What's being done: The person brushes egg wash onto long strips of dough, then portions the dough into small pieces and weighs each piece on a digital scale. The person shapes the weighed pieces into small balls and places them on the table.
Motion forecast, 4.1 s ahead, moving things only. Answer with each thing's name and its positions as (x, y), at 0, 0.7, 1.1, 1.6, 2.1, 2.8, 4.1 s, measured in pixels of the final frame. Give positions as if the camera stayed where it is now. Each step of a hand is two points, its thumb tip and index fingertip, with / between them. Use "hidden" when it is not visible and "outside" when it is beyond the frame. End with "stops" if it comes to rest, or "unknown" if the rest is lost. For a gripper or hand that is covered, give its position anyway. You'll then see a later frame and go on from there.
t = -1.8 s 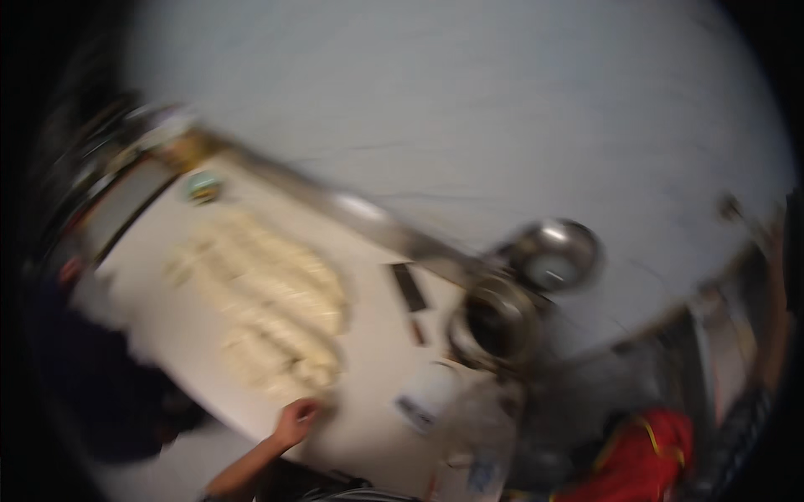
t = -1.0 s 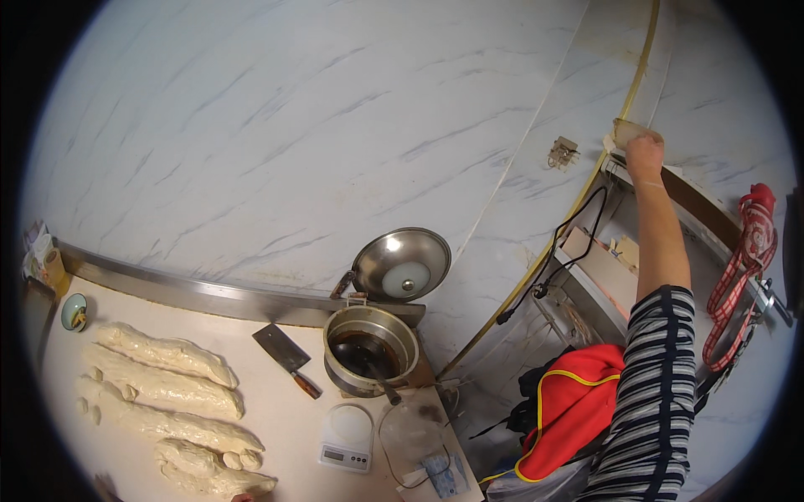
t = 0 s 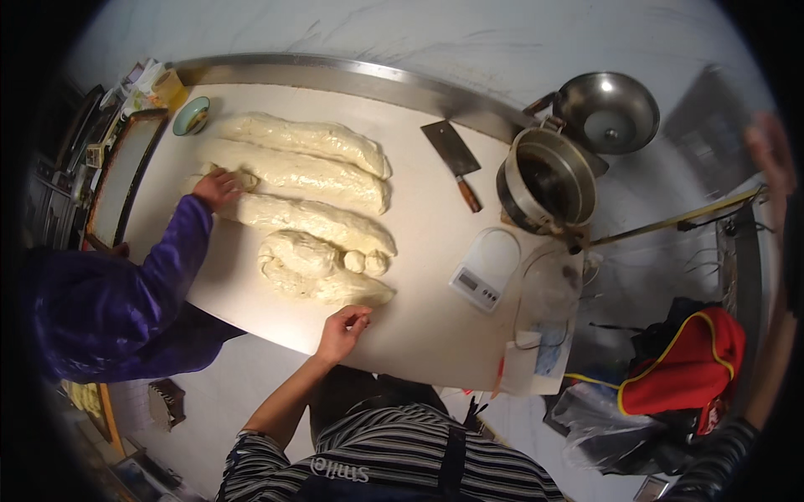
small silver digital scale: (739, 216) (448, 301) (436, 310) stops
left hand: (364, 320)/(368, 314) (333, 331)/(341, 324) (345, 353)/(352, 347) (361, 361)/(368, 354) (361, 358)/(368, 350) (307, 303)/(311, 288) (362, 266)/(366, 252)

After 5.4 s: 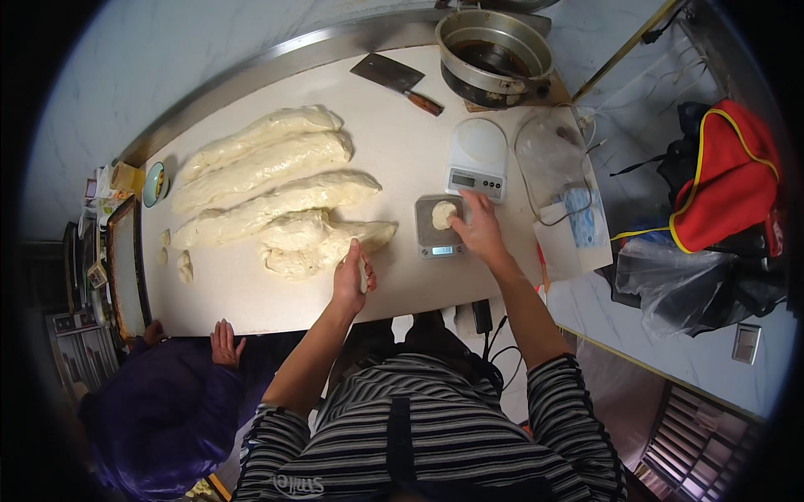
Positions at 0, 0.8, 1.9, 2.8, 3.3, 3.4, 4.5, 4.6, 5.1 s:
small dough ball: (443, 215) (485, 217) (383, 269) (376, 291) (368, 294) (368, 294) (362, 300) stops
small dough ball: (363, 274) (417, 240) (446, 226) (482, 240) (492, 272) (491, 272) hidden hidden hidden
left hand: (352, 239)/(364, 260) (408, 216)/(420, 225) (381, 244)/(385, 258) (378, 278)/(382, 277) (378, 282)/(379, 281) (377, 281)/(377, 281) (360, 281)/(364, 287) unknown
right hand: (451, 219)/(461, 192) (496, 208)/(480, 204) (463, 216)/(465, 196) (502, 216)/(476, 223) (495, 250)/(487, 255) (490, 253)/(485, 259) (461, 251)/(468, 249) stops

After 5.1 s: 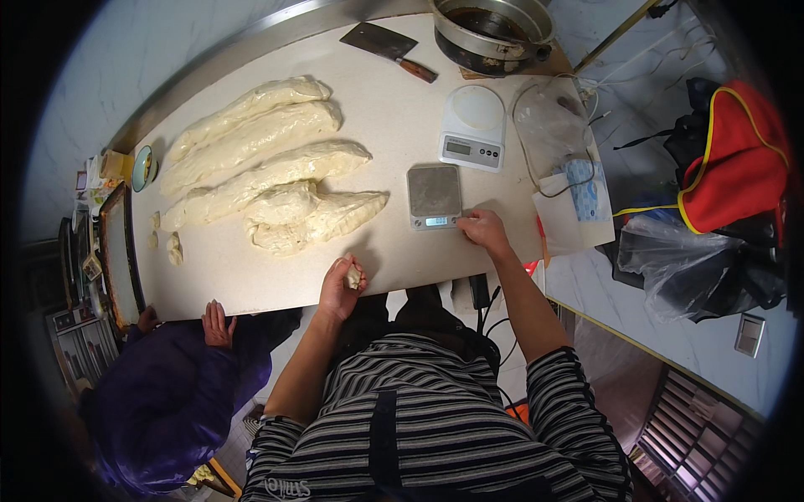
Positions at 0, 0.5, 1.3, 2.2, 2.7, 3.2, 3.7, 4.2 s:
left hand: (348, 256)/(352, 261) (348, 255)/(352, 262) (349, 258)/(352, 263) (397, 259)/(416, 224) stops

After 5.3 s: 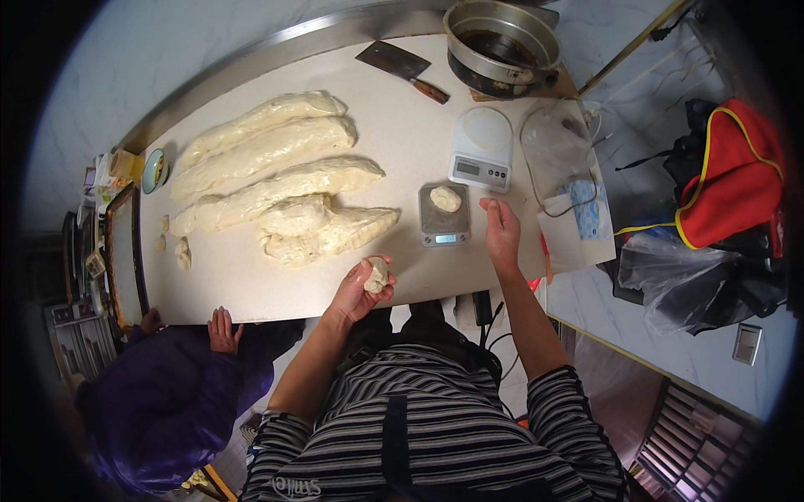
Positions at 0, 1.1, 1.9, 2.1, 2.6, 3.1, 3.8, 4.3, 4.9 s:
small dough ball: (376, 276) hidden (457, 212) (460, 212) hidden hidden hidden hidden hidden
small dough ball: (445, 198) (456, 201) (360, 286) (364, 288) (241, 257) hidden hidden hidden hidden
left hand: (364, 265)/(383, 262) (406, 191)/(424, 198) (346, 257)/(366, 266) (357, 262)/(373, 252) (211, 258)/(240, 234) (330, 224)/(314, 198) (339, 264)/(330, 213) (365, 232)/(353, 220) (399, 236)/(392, 230)
right hand: (491, 203)/(483, 202) (464, 191)/(462, 179) (442, 222)/(462, 191) (456, 222)/(459, 196) (380, 233)/(381, 213) (348, 266)/(347, 257) (333, 250)/(334, 217) (372, 207)/(371, 208) (390, 206)/(396, 213)

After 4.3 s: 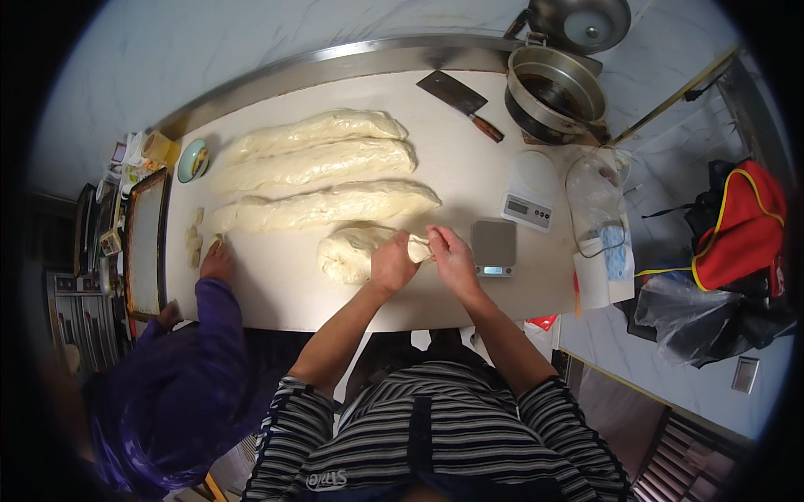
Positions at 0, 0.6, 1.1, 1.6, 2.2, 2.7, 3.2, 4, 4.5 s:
folded lump of dough: (367, 254) (380, 259) (378, 256) (368, 258) (375, 260) (378, 254) (373, 258) (370, 260) (387, 253)
small dough piece: hidden hidden (490, 243) (497, 239) (497, 239) (497, 239) (421, 215) (292, 239) (292, 239)
small dough piece: hidden hidden hidden hidden hidden (489, 268) (491, 234) (491, 234) (482, 231)
left hand: (418, 256)/(407, 243) (450, 263)/(442, 256) (439, 260)/(434, 237) (423, 272)/(420, 241) (438, 258)/(432, 244) (428, 250)/(420, 228) (415, 263)/(414, 237) (430, 258)/(423, 253) (413, 257)/(406, 222)
right hand: (432, 233)/(428, 234) (447, 234)/(450, 241) (476, 239)/(481, 241) (420, 257)/(419, 248) (428, 232)/(434, 236) (474, 247)/(475, 253) (444, 224)/(447, 213) (425, 237)/(431, 240) (483, 233)/(497, 236)

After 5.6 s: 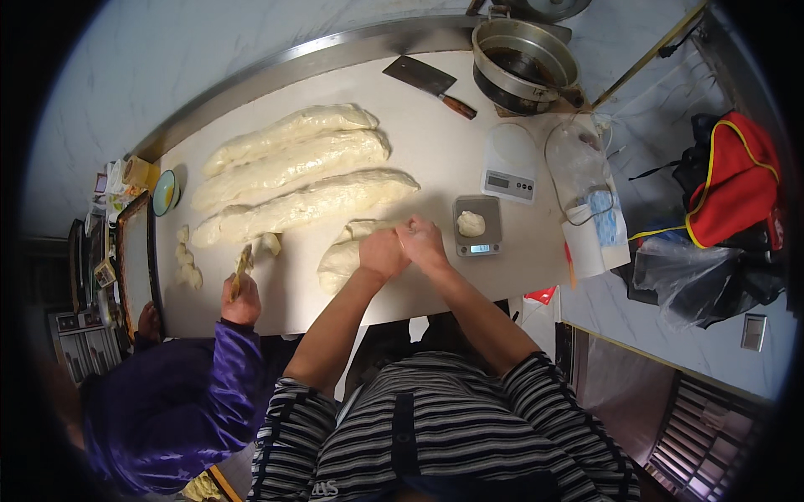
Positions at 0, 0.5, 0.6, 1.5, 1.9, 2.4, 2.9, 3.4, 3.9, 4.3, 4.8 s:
folded lump of dough: (352, 254) (384, 249) (378, 249) (352, 259) (353, 251) (380, 247) (357, 249) stops
small dough piece: (471, 223) (468, 224) (469, 223) (271, 270) (271, 270) (271, 270) (271, 270) (271, 270) (271, 270) hidden hidden
small dough piece: hidden hidden hidden (472, 207) (472, 207) (472, 207) (451, 227) (426, 250) (427, 247) (396, 250) (468, 214)
small dough piece: hidden hidden hidden hidden hidden (481, 235) (481, 223) (482, 205) (482, 205) (482, 205) (506, 228)
left hand: (407, 245)/(400, 240) (386, 235)/(377, 215) (381, 250)/(376, 222) (398, 245)/(389, 234) (402, 242)/(397, 235) (392, 238)/(378, 207) (418, 236)/(410, 210) (437, 207)/(449, 223) (428, 207)/(429, 221) (397, 214)/(405, 223) (483, 217)/(469, 202)
right hand: (400, 223)/(406, 227) (463, 223)/(470, 228) (472, 226)/(483, 219) (383, 227)/(394, 227) (393, 224)/(399, 226) (474, 208)/(479, 222) (455, 206)/(459, 203) (436, 237)/(427, 229) (462, 231)/(457, 227) (493, 206)/(494, 204) (495, 225)/(500, 222)

